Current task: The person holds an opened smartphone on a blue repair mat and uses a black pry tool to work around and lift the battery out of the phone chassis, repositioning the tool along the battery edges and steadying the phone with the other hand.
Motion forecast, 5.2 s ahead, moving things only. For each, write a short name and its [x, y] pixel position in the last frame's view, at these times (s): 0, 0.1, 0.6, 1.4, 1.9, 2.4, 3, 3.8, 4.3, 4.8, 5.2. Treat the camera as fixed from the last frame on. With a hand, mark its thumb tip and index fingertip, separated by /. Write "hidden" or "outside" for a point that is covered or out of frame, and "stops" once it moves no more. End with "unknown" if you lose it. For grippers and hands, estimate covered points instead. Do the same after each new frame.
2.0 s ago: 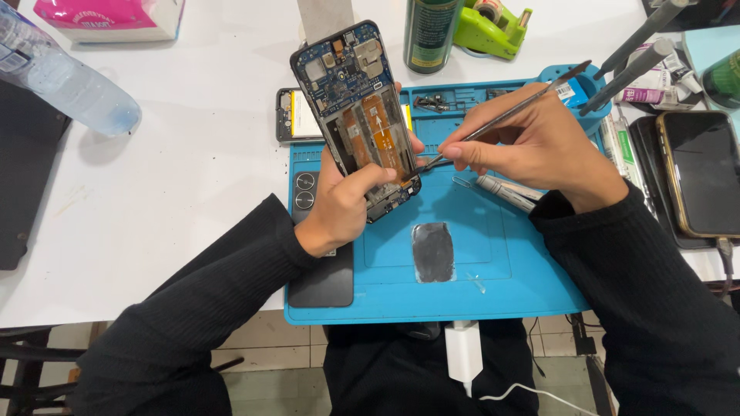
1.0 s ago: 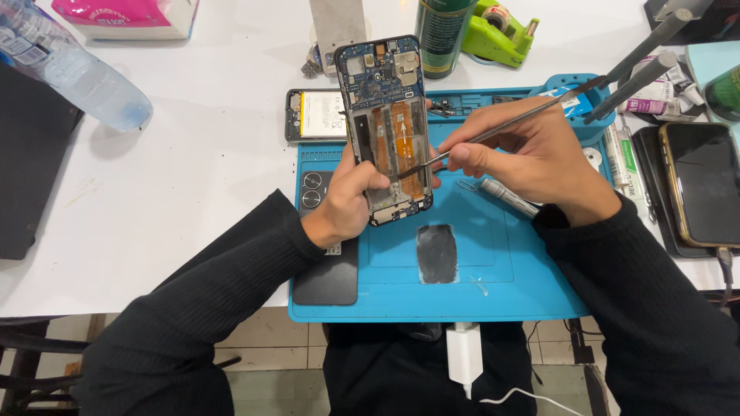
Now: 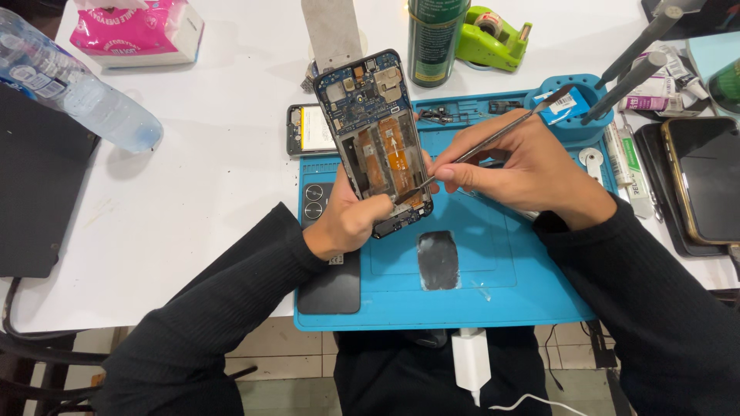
dark metal pry tool: [486, 141] [487, 142] [494, 150] [495, 165] [496, 165] [494, 166] [488, 157] [480, 155] [485, 149] [482, 150] [489, 140]
left hand: [387, 199]/[418, 146] [384, 199]/[416, 145] [384, 196]/[421, 158] [387, 194]/[421, 163] [385, 204]/[412, 166] [381, 203]/[412, 162] [369, 201]/[397, 168] [373, 198]/[398, 177] [370, 198]/[394, 173] [372, 196]/[401, 171] [371, 195]/[396, 176]
right hand: [445, 178]/[439, 173] [445, 177]/[439, 174] [448, 184]/[441, 176] [445, 195]/[436, 184] [444, 198]/[433, 187] [440, 199]/[430, 185] [434, 191]/[423, 180] [432, 188]/[426, 177] [436, 182]/[429, 176] [433, 182]/[428, 172] [438, 168]/[430, 169]

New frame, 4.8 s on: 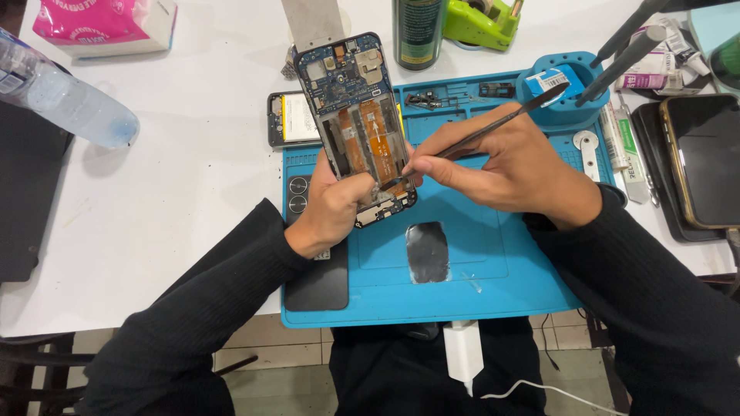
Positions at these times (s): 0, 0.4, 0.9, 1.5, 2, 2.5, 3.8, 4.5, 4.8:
opened smartphone chassis: [356, 129] [355, 128] [356, 127] [358, 125] [406, 154] stops
dark metal pry tool: [473, 135] [480, 124] [480, 131] [482, 124] [453, 122] [456, 120] [460, 131] [448, 138] [448, 140]
left hand: [362, 186]/[392, 159] [361, 185]/[386, 164] [363, 185]/[396, 148] [364, 184]/[385, 151] [392, 204]/[427, 161] stops
right hand: [424, 169]/[418, 160] [428, 156]/[420, 157] [426, 161]/[422, 159] [426, 157]/[421, 157] [421, 164]/[416, 168] [422, 165]/[417, 170] [421, 175]/[416, 178] stops

